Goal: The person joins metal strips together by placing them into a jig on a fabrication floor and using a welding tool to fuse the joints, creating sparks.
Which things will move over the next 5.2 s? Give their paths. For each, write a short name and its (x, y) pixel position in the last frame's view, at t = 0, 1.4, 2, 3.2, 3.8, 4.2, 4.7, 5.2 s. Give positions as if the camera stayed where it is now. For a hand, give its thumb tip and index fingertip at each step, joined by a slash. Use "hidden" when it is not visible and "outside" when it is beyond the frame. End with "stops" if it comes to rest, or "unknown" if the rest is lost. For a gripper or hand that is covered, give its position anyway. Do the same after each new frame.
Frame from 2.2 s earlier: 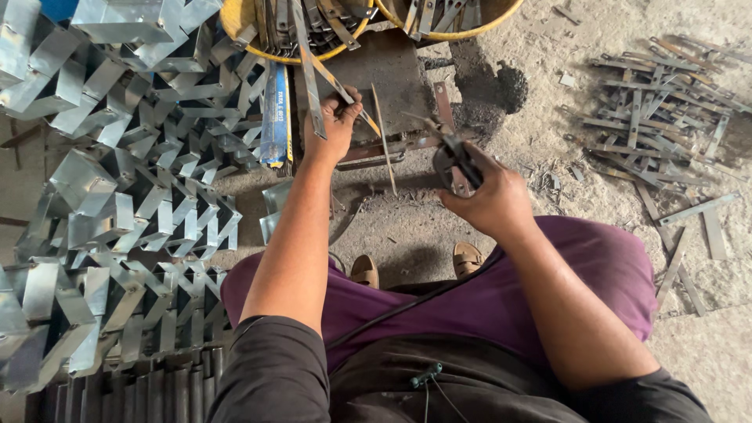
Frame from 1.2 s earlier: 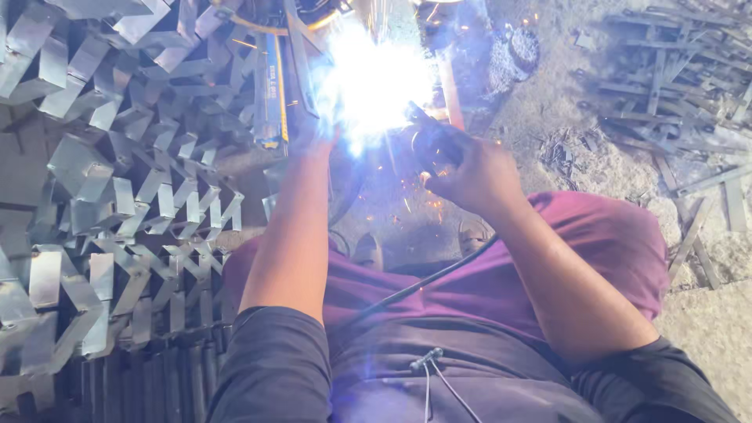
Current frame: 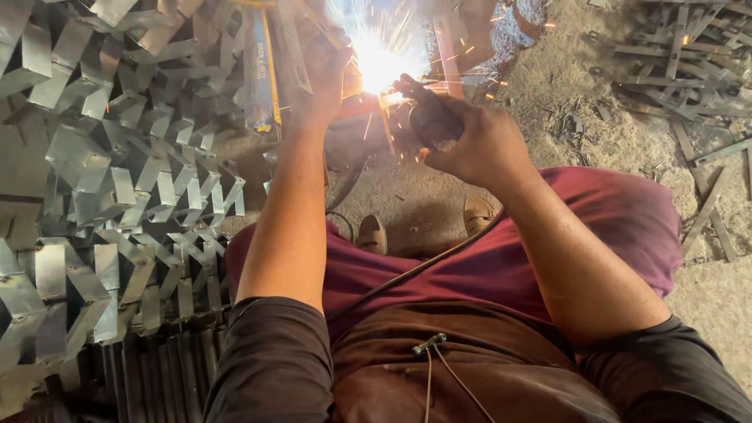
black welding electrode holder: (430, 112) (542, 63) (444, 115) (431, 111) (431, 111) (429, 111) (430, 110) (669, 80)
H-shaped welded strip assembly: (334, 47) (300, 48) (302, 66) (325, 57) (325, 54) (323, 55) (325, 52) (307, 59)
left hand: (347, 49)/(341, 38) (318, 49)/(304, 44) (325, 79)/(324, 84) (347, 75)/(344, 71) (344, 74)/(342, 70) stops
right hand: (423, 154)/(439, 93) (573, 44)/(537, 53) (432, 152)/(452, 108) (425, 153)/(439, 112) (424, 153)/(443, 110) (425, 154)/(442, 110) (423, 154)/(445, 108) (728, 77)/(654, 89)

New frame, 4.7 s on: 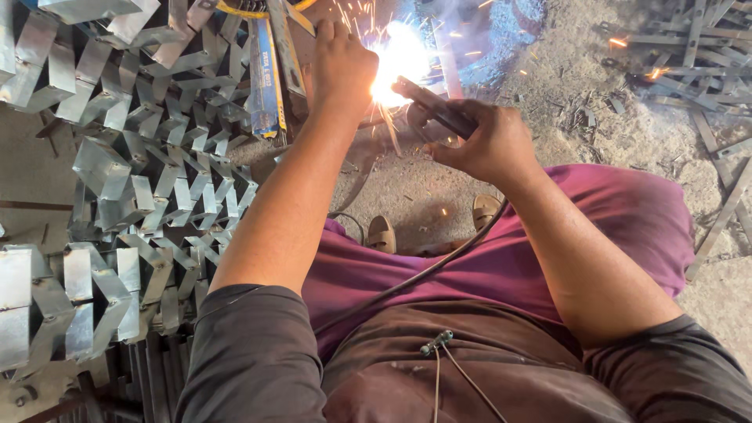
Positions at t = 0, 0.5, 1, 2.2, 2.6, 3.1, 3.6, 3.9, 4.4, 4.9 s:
black welding electrode holder: (436, 108) (736, 83) (704, 275) hidden hidden hidden hidden hidden hidden outside
H-shaped welded strip assembly: (333, 52) (315, 58) outside hidden hidden hidden hidden hidden hidden hidden
dark grey metal strip: hidden hidden hidden outside outside outside outside outside outside (401, 59)
metal strip with yellow rust patch: hidden hidden hidden outside outside outside outside outside outside (398, 35)
left hand: (349, 74)/(350, 69) (350, 68)/(349, 67) outside (435, 158)/(434, 146) (448, 167)/(451, 144) (447, 166)/(453, 142) (449, 164)/(455, 137) (449, 165)/(455, 138) (445, 169)/(449, 143) (375, 104)/(396, 94)
right hand: (428, 151)/(451, 106) (745, 71)/(666, 84) (684, 257)/(637, 249) (384, 82)/(397, 60) outside outside outside outside outside (405, 103)/(410, 87)

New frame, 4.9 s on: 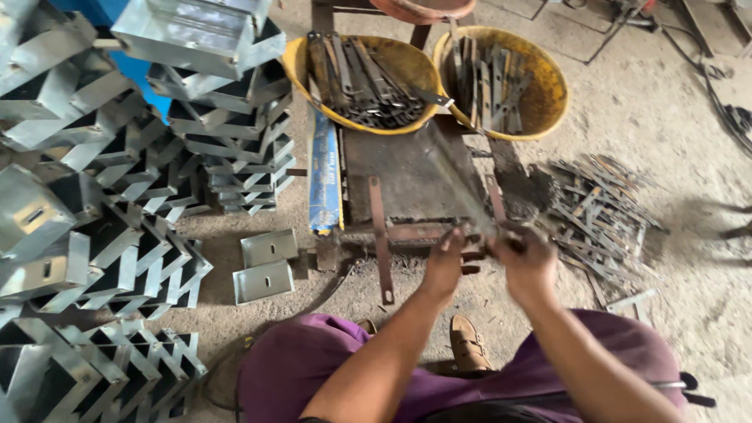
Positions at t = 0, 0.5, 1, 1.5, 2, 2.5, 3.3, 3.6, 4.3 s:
dark grey metal strip: (468, 206) (435, 233) (400, 228) (407, 231) (409, 234) (410, 233) (424, 243) stops
metal strip with yellow rust patch: (461, 188) (467, 244) (546, 223) (533, 232) (539, 236) (527, 234) (536, 230) (527, 222) (515, 316)
left hand: (459, 234)/(462, 230) (457, 245)/(454, 259) (419, 249)/(398, 231) (426, 252)/(403, 234) (426, 248)/(402, 224) (423, 248)/(406, 223) (419, 231)/(393, 214) (422, 226)/(405, 207) (513, 301)/(522, 290)
right hand: (494, 241)/(496, 230) (524, 292)/(510, 281) (565, 276)/(552, 274) (555, 277)/(546, 264) (571, 271)/(546, 265) (555, 270)/(541, 258) (562, 255)/(564, 241) (558, 255)/(562, 238) (547, 290)/(528, 301)

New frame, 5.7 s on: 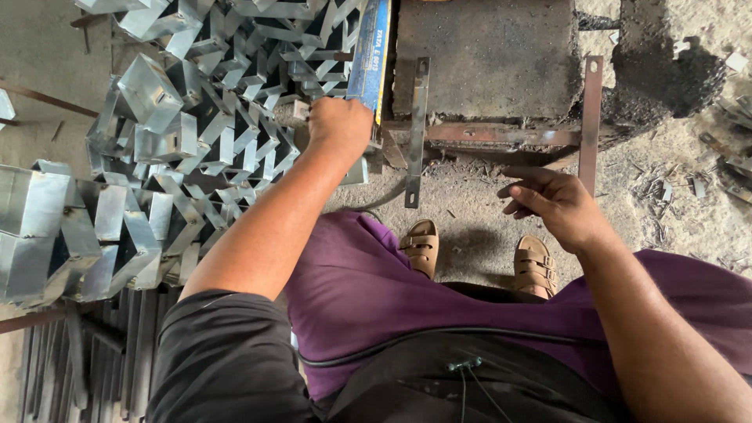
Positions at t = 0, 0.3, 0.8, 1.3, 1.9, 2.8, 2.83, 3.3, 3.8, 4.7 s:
metal strip with yellow rust patch: (341, 121) (329, 121) (329, 129) (318, 134) (386, 162) (593, 142) (593, 143) (583, 141) (581, 141) (631, 154)
left hand: (351, 125)/(351, 127) (343, 128)/(342, 132) (340, 135)/(334, 142) (328, 145)/(326, 148) (384, 176)/(398, 174) (514, 188)/(516, 172) (515, 188)/(517, 173) (517, 196)/(520, 181) (520, 199)/(519, 185) (513, 200)/(514, 181)
right hand: (516, 190)/(506, 175) (510, 192)/(502, 177) (513, 193)/(504, 177) (517, 192)/(511, 180) (495, 217)/(493, 199) (574, 185)/(594, 163) (572, 183)/(593, 162) (559, 183)/(585, 164) (559, 183)/(582, 163) (618, 177)/(625, 170)

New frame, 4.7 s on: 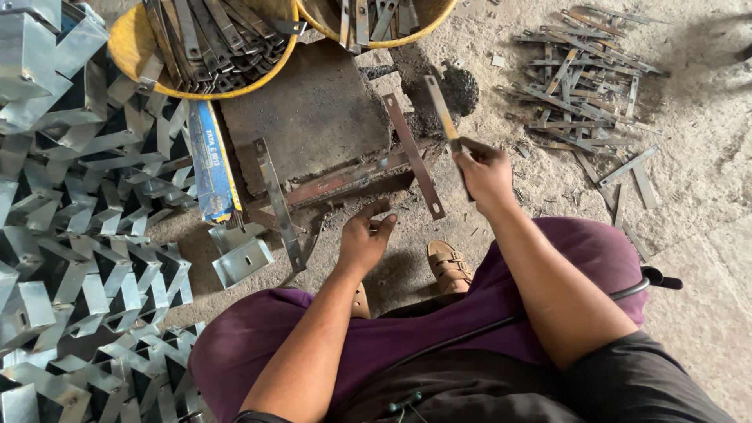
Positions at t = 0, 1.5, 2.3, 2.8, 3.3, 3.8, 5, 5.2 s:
metal strip with yellow rust patch: (450, 135) (417, 141) (434, 148) (437, 155) (441, 166) stops
grey metal crossbar strip with holes: hidden hidden hidden (368, 17) (372, 24) (365, 180) (397, 249) (411, 241)
left hand: (395, 218)/(388, 201) (398, 217)/(391, 201) (401, 213)/(394, 197) (399, 180)/(394, 174) (364, 54)/(349, 58) (340, 195)/(337, 203) (373, 258)/(371, 252) (400, 252)/(396, 234)
right hand: (454, 155)/(458, 145) (418, 177)/(426, 158) (438, 212)/(470, 216) (437, 215)/(471, 209) (455, 196)/(464, 183) (459, 202)/(463, 168) (415, 234)/(426, 233) (418, 229)/(423, 220)

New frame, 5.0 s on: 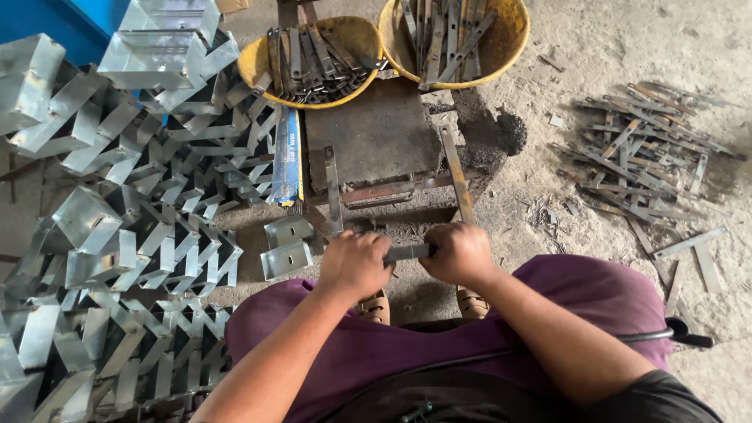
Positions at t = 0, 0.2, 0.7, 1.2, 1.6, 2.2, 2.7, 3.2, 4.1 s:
grey metal crossbar strip with holes: (405, 251) (420, 246) (397, 182) (396, 186) (395, 184) (397, 190) (407, 189) (402, 190) (412, 187)
left hand: (380, 262)/(380, 256) (407, 262)/(408, 243) (388, 196)/(386, 178) (390, 200)/(388, 183) (392, 199)/(390, 183) (386, 206)/(386, 186) (364, 199)/(370, 162) (356, 204)/(365, 162) (376, 210)/(376, 162)
right hand: (425, 249)/(436, 250) (429, 245)/(436, 238) (503, 184)/(512, 173) (497, 186)/(505, 177) (496, 189)/(504, 179) (496, 192)/(503, 181) (463, 198)/(464, 164) (456, 197)/(446, 166) (569, 196)/(593, 160)

